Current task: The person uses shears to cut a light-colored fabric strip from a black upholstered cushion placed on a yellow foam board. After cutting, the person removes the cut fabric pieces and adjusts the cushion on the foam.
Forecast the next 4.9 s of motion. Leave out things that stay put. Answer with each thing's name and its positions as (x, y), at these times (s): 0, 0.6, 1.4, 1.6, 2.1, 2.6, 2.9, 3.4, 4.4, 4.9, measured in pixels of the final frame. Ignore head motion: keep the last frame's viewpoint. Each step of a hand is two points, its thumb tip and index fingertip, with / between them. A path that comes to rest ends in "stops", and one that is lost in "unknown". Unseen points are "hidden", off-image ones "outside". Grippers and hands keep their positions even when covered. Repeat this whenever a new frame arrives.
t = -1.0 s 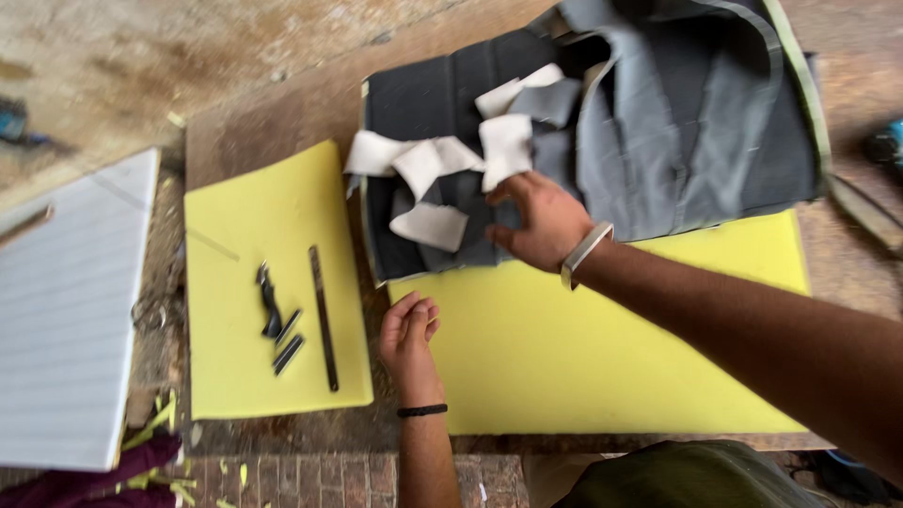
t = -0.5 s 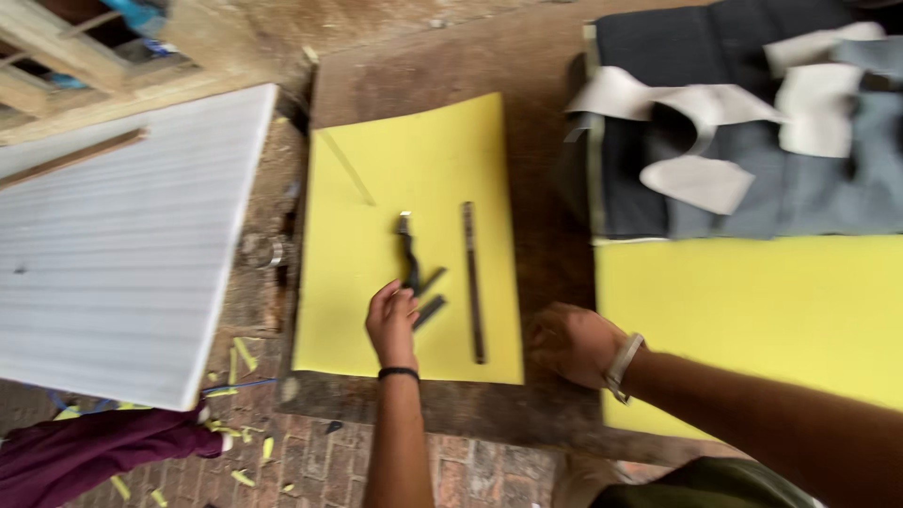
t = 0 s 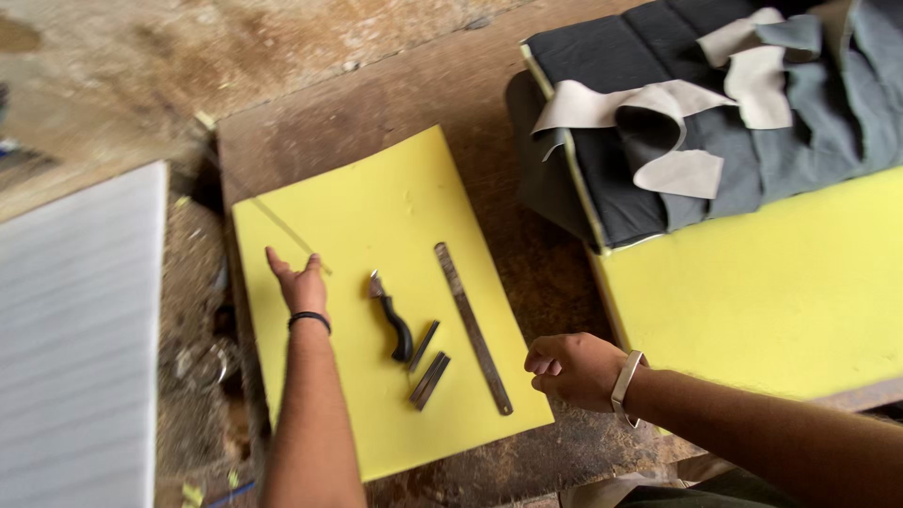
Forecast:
thin metal rod: (279, 223) (431, 148) outside outside outside outside outside (894, 121) (828, 91) (764, 63)
large yellow foam board: (762, 296) (762, 296) (772, 264) (769, 243) outside outside stops
black cushion cover with fabric strips: (734, 113) (734, 113) (757, 72) (768, 45) outside outside stops
left hand: (312, 256)/(271, 250) (443, 178)/(459, 181) (587, 318)/(558, 314) (594, 319)/(571, 318) outside/(716, 487) (687, 482)/(582, 413) (742, 288)/(719, 221) (721, 276)/(703, 194) (714, 277)/(672, 222) (743, 261)/(713, 178)
right hand: (536, 382)/(533, 370) (572, 281)/(567, 262) outside outside outside (849, 112)/(868, 85) (824, 117)/(837, 96) (778, 153)/(777, 145) (743, 200)/(741, 197) (728, 228)/(715, 201)

